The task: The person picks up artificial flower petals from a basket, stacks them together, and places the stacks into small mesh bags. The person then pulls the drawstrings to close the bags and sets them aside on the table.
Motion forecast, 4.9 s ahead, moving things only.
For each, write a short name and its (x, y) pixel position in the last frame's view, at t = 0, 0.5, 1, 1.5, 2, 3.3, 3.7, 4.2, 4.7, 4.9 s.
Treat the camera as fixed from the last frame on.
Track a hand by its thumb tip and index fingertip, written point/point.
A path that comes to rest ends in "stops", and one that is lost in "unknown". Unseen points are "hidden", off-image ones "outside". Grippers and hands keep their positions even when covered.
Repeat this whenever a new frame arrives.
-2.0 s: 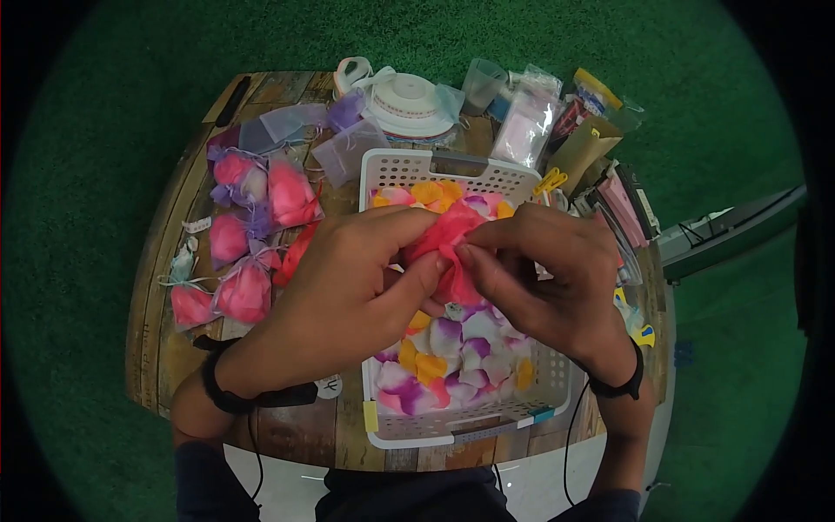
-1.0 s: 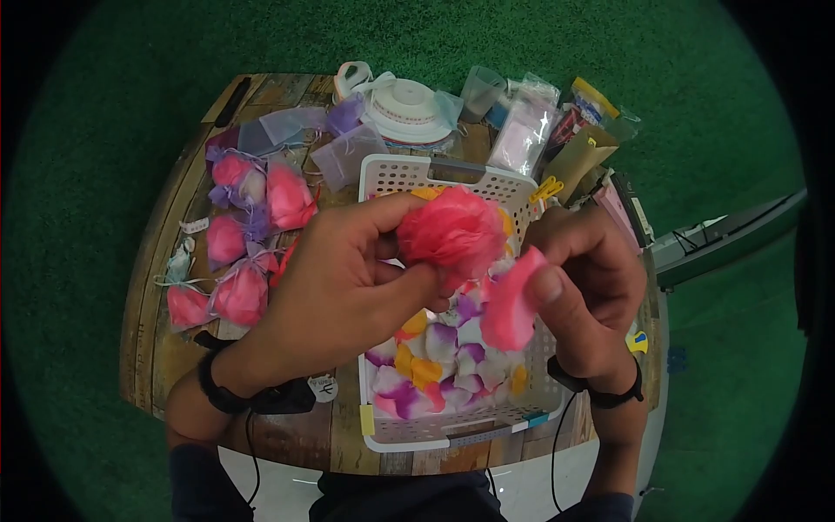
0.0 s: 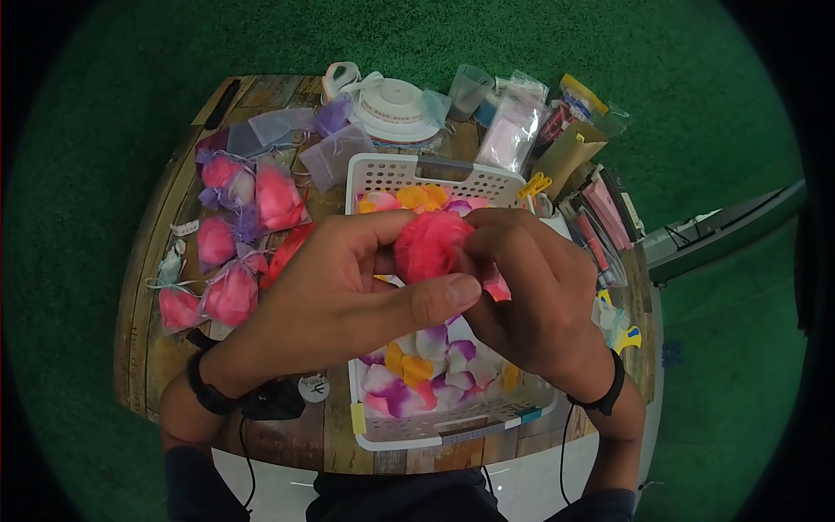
stack of pink petals: (432, 248) (455, 252) (440, 218) (427, 214) (423, 207) (433, 228) (421, 226) (418, 227) (416, 220) (418, 220)
pink petal: (424, 391) (424, 391) (424, 391) (419, 389) hidden (448, 249) (444, 246) (442, 250) (447, 247) (434, 250)
left hand: (462, 282)/(462, 260) (430, 257)/(458, 230) (414, 213)/(435, 185) (357, 213)/(381, 187) (382, 204)/(402, 181) (424, 247)/(433, 210) (420, 242)/(429, 211) (418, 239)/(425, 214) (414, 233)/(421, 209) (411, 236)/(420, 206)
right hand: (462, 258)/(483, 252) (447, 276)/(439, 233) (453, 239)/(441, 182) (437, 390)/(425, 376) (454, 378)/(445, 365) (448, 255)/(451, 247) (444, 247)/(457, 229) (454, 242)/(454, 215) (471, 236)/(470, 224) (450, 246)/(460, 239)

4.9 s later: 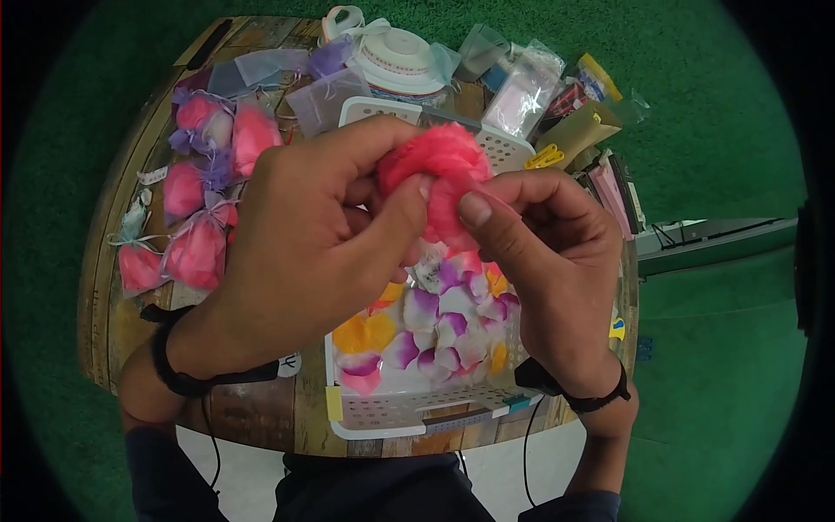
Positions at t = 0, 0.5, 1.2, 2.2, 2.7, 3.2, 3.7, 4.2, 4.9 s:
stack of pink petals: (433, 172) (449, 182) hidden (444, 202) (453, 221) (456, 261) (438, 242) (404, 155) (416, 170)
pink petal: (360, 382) (360, 382) (360, 382) (503, 312) (477, 245) hidden hidden hidden hidden
right hand: (472, 210)/(483, 203) (479, 196)/(490, 194) (410, 342)/(403, 336) (530, 309)/(521, 284) (477, 265)/(519, 208) (476, 283)/(492, 238) (454, 274)/(457, 247) (396, 304)/(393, 293) (400, 303)/(394, 289)

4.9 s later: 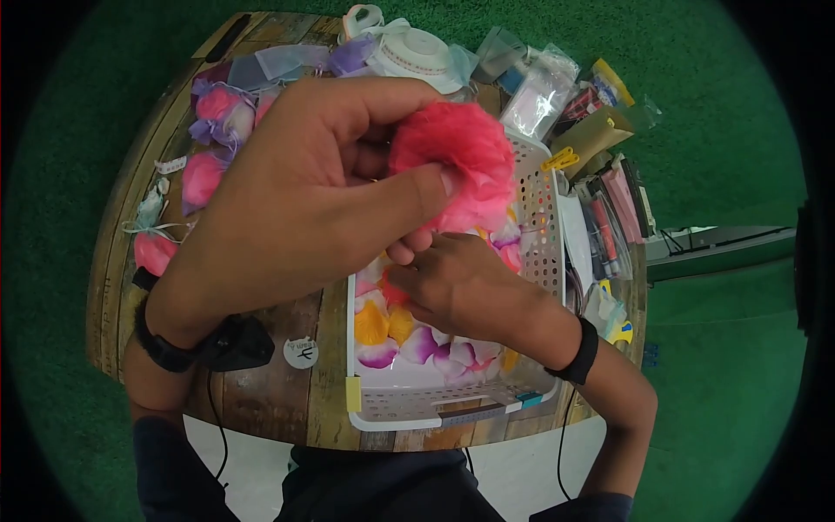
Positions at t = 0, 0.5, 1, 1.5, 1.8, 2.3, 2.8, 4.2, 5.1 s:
stack of pink petals: (454, 163) (453, 162) (457, 175) (460, 206) (469, 225) (457, 206) (455, 157) (459, 136) (474, 138)
coral pink petal: (393, 288) (425, 293) (506, 304) (485, 229) hidden hidden hidden hidden hidden
left hand: (462, 183)/(470, 143) (453, 180)/(464, 140) (463, 191)/(480, 166) (451, 230)/(476, 194) (473, 256)/(479, 224) (480, 234)/(476, 218) (450, 193)/(462, 145) (467, 165)/(470, 127) (481, 189)/(480, 123)
right hand: (420, 297)/(414, 283) (430, 286)/(428, 280) (517, 300)/(509, 283) (501, 241)/(490, 209) (496, 237)/(499, 179) (487, 231)/(487, 179) (400, 285)/(402, 280) (504, 264)/(510, 248) (540, 142)/(531, 152)

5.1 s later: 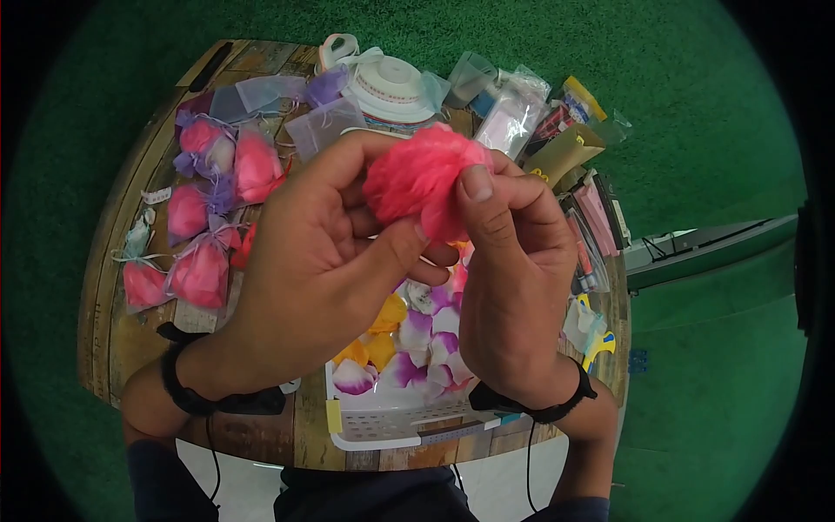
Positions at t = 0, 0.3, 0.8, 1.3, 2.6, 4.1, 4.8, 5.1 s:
stack of pink petals: (425, 179) (422, 183) (432, 194) (440, 203) (443, 218) (434, 270) (460, 261) (454, 267)
left hand: (432, 226)/(433, 163) (436, 236)/(426, 149) (447, 225)/(443, 167) (447, 229)/(439, 173) (425, 223)/(438, 197) (451, 339)/(455, 287) (436, 276)/(453, 243) (431, 285)/(447, 246)
right hand: (486, 179)/(479, 188) (454, 185)/(447, 195) (455, 218)/(469, 221) (447, 257)/(463, 172) (477, 288)/(484, 282) (464, 328)/(460, 293) (497, 320)/(495, 227) (503, 292)/(496, 267)

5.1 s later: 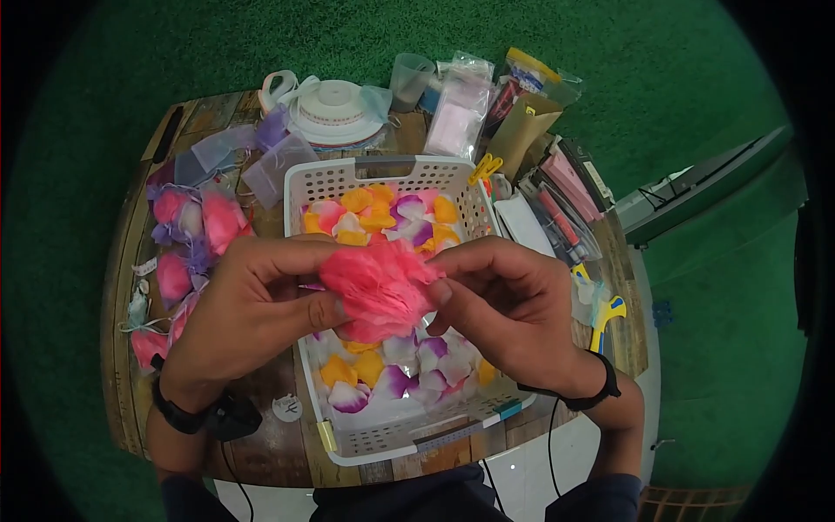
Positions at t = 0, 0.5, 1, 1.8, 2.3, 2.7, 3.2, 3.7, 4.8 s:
stack of pink petals: (378, 287) (382, 298) (387, 297) (393, 293) (390, 291) (388, 301) (391, 290) (395, 289) (348, 257)
left hand: (354, 310)/(372, 267) (366, 303)/(385, 235) (351, 309)/(359, 265) (371, 313)/(367, 275) (375, 303)/(349, 277) (362, 298)/(349, 277) (377, 309)/(379, 225) (367, 311)/(391, 268) (335, 259)/(351, 224)
right hand: (434, 300)/(425, 276) (439, 321)/(430, 304) (434, 308)/(427, 280) (440, 298)/(426, 271) (403, 346)/(407, 275) (402, 344)/(405, 277) (423, 327)/(434, 294) (425, 319)/(435, 293) (395, 254)/(385, 254)

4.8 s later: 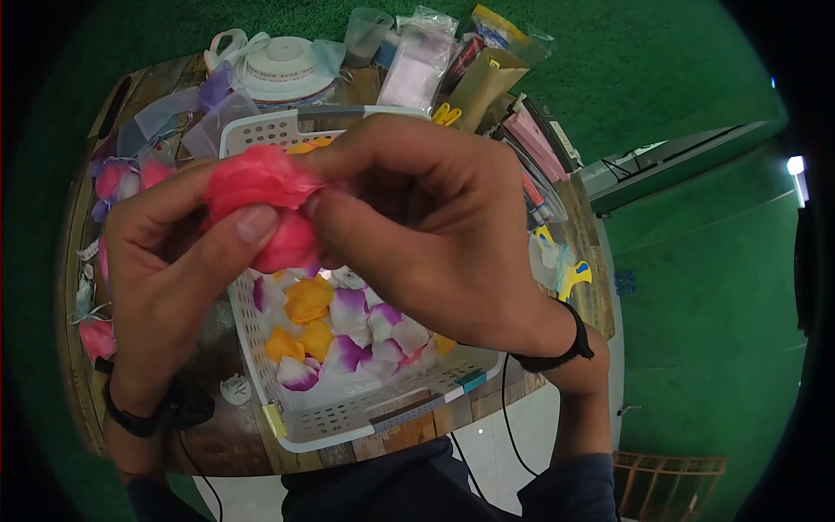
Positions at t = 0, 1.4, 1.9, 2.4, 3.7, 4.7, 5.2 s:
stack of pink petals: (265, 206) (281, 216) (292, 264) (309, 313) (294, 255) (287, 197) (250, 184)
left hand: (251, 210)/(273, 168) (269, 210)/(295, 186) (299, 261)/(319, 239) (303, 313)/(323, 302) (291, 265)/(310, 240) (291, 257)/(287, 225) (261, 206)/(268, 185)
right hand: (321, 197)/(310, 199) (398, 267)/(369, 279) (337, 265)/(304, 240) (367, 296)/(322, 272) (321, 262)/(312, 215) (328, 185)/(324, 185) (292, 196)/(294, 178)

